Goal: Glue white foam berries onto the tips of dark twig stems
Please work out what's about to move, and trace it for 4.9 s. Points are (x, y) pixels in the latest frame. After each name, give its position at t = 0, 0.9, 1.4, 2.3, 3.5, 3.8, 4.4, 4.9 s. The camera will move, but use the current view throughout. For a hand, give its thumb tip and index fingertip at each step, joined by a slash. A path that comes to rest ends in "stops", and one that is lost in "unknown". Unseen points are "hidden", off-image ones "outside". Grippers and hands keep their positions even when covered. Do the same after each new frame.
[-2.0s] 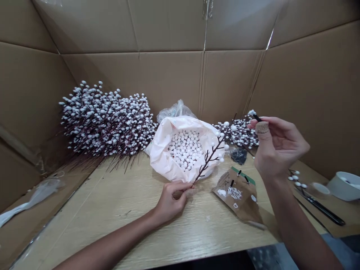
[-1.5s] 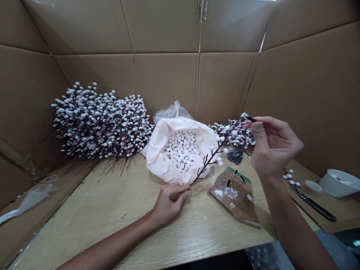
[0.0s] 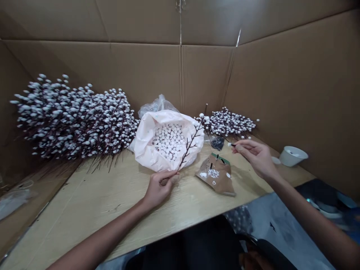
dark twig stem with white berries: (189, 146) (180, 132) (161, 132) (159, 63) (171, 53) (167, 58) (158, 56) (163, 37)
small black glue applicator stick: (233, 146) (233, 178) (233, 178) hidden hidden hidden hidden hidden
left hand: (176, 177)/(180, 175) (180, 176)/(181, 174) (173, 176)/(175, 174) (122, 185)/(125, 172) (144, 146)/(145, 145) (140, 147)/(144, 144) (133, 147)/(142, 140) (161, 141)/(152, 134)
right hand: (236, 148)/(235, 145) (239, 169)/(236, 163) (165, 162)/(165, 163) (167, 106)/(164, 106) (181, 97)/(179, 100) (179, 99)/(177, 105) (173, 100)/(173, 106) (174, 98)/(178, 108)

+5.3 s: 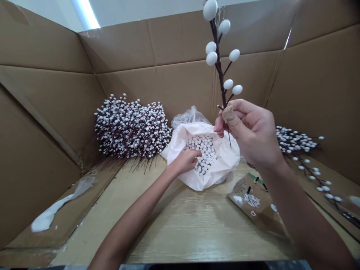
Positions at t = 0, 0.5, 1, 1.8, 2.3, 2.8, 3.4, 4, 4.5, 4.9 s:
dark twig stem with white berries: (220, 71) (220, 72) (219, 72) (199, 54) (196, 53) (183, 72) (181, 74) (182, 75) stops
white foam berry: hidden hidden hidden (193, 121) (197, 117) (200, 115) (201, 117) (202, 118) stops
left hand: (194, 161)/(203, 160) (185, 162)/(195, 159) (187, 161)/(196, 157) (183, 121)/(189, 115) (188, 117)/(192, 111) (193, 119)/(196, 111) (197, 118)/(199, 112) (200, 120)/(201, 116) (198, 120)/(198, 115) (202, 122)/(200, 118)
right hand: (222, 110)/(222, 119) (224, 109)/(223, 118) (226, 110)/(224, 117) (218, 112)/(215, 122) (218, 114)/(216, 120) (211, 121)/(211, 121) (210, 122)/(210, 124) (211, 121)/(209, 123) (210, 120)/(211, 124) (211, 121)/(213, 126)

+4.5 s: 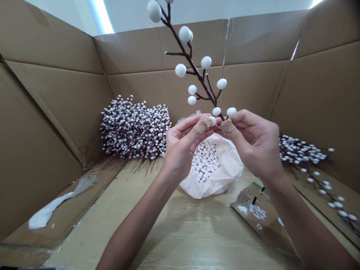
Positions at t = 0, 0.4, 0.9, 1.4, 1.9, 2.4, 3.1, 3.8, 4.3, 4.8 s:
dark twig stem with white berries: (198, 75) (198, 76) (196, 81) (198, 82) (193, 80) (195, 80) (192, 86) (228, 78) (209, 90) (244, 95)
white foam berry: (213, 121) (214, 122) (215, 124) (215, 125) (211, 122) (213, 124) (210, 126) (218, 110) (213, 112) (247, 130)
left hand: (210, 123)/(209, 118) (214, 125)/(211, 121) (215, 127)/(213, 121) (220, 129)/(214, 123) (211, 124)/(210, 119) (216, 126)/(213, 122) (215, 128)/(211, 124) (231, 157)/(225, 138) (224, 148)/(223, 147) (240, 166)/(242, 164)
right hand: (221, 124)/(222, 128) (222, 125)/(224, 130) (220, 126)/(221, 130) (220, 126)/(221, 131) (221, 128)/(216, 125) (219, 126)/(218, 129) (216, 129)/(214, 131) (224, 118)/(224, 120) (217, 129)/(217, 125) (245, 108)/(236, 108)

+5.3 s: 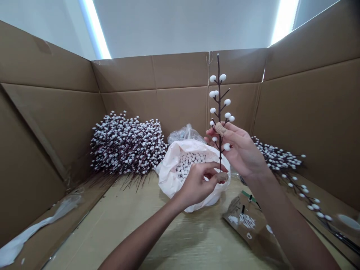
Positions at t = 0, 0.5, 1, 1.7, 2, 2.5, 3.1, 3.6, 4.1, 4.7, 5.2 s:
dark twig stem with white berries: (219, 113) (218, 115) (212, 119) (208, 121) (207, 120) (198, 125) (196, 131) (197, 131) (198, 131) stops
white foam berry: (227, 147) (227, 149) (227, 149) hidden hidden hidden (226, 154) (224, 155) stops
left hand: (225, 174)/(228, 175) (209, 186)/(212, 174) (187, 184)/(192, 183) (187, 179)/(194, 174) (194, 161)/(197, 154) (187, 144)/(186, 135) (190, 145)/(188, 136) (191, 143)/(189, 138) (193, 143)/(191, 140) stops
right hand: (217, 127)/(217, 128) (214, 129)/(214, 131) (211, 135)/(212, 132) (208, 135)/(210, 133) (209, 134)/(208, 133) (201, 144)/(203, 145) (203, 146)/(203, 144) (204, 146)/(200, 140) (205, 147)/(201, 140) (204, 144)/(201, 139) (203, 144)/(200, 141)

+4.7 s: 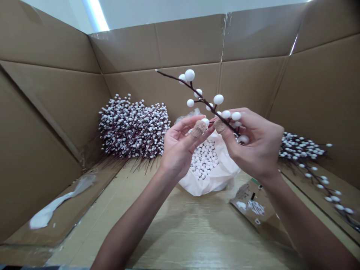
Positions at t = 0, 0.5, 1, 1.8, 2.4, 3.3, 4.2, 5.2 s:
dark twig stem with white berries: (214, 111) (214, 112) (214, 113) (214, 114) (213, 114) (235, 96) (240, 117) (228, 137)
white foam berry: (244, 140) (239, 140) (239, 140) (238, 141) (237, 140) (236, 130) hidden hidden
white foam berry: (205, 122) (204, 123) (205, 123) (206, 123) (207, 124) (224, 96) hidden hidden
left hand: (211, 126)/(205, 121) (209, 125)/(203, 121) (210, 126)/(205, 122) (210, 126)/(207, 122) (212, 127)/(206, 123) (240, 167)/(232, 149) (237, 162)/(233, 163) (199, 158)/(199, 160)
right hand: (219, 127)/(215, 121) (217, 126)/(213, 123) (218, 131)/(213, 123) (216, 131)/(212, 122) (214, 130)/(211, 123) (232, 107)/(231, 108) (253, 97)/(243, 100) (223, 122)/(216, 123)

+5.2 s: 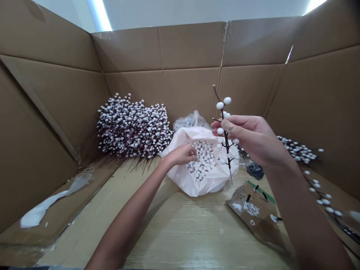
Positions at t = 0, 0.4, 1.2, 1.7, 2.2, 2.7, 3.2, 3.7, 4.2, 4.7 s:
dark twig stem with white berries: (226, 139) (222, 141) (225, 143) (230, 138) (226, 142) (226, 145) (227, 147) (228, 148) (227, 149) (223, 146)
left hand: (197, 159)/(197, 161) (194, 166)/(197, 168) (203, 160)/(205, 161) (198, 129)/(201, 120) (200, 129)/(201, 124) (203, 130)/(201, 126) (205, 134)/(204, 128) (209, 134)/(205, 129) (209, 134)/(205, 129) (204, 133)/(202, 123)
right hand: (221, 124)/(215, 125) (220, 127)/(212, 128) (214, 130)/(212, 135) (223, 126)/(217, 126) (216, 135)/(214, 135) (215, 137)/(215, 140) (216, 135)/(211, 136) (214, 134)/(208, 133) (214, 134)/(208, 133) (213, 134)/(205, 131)

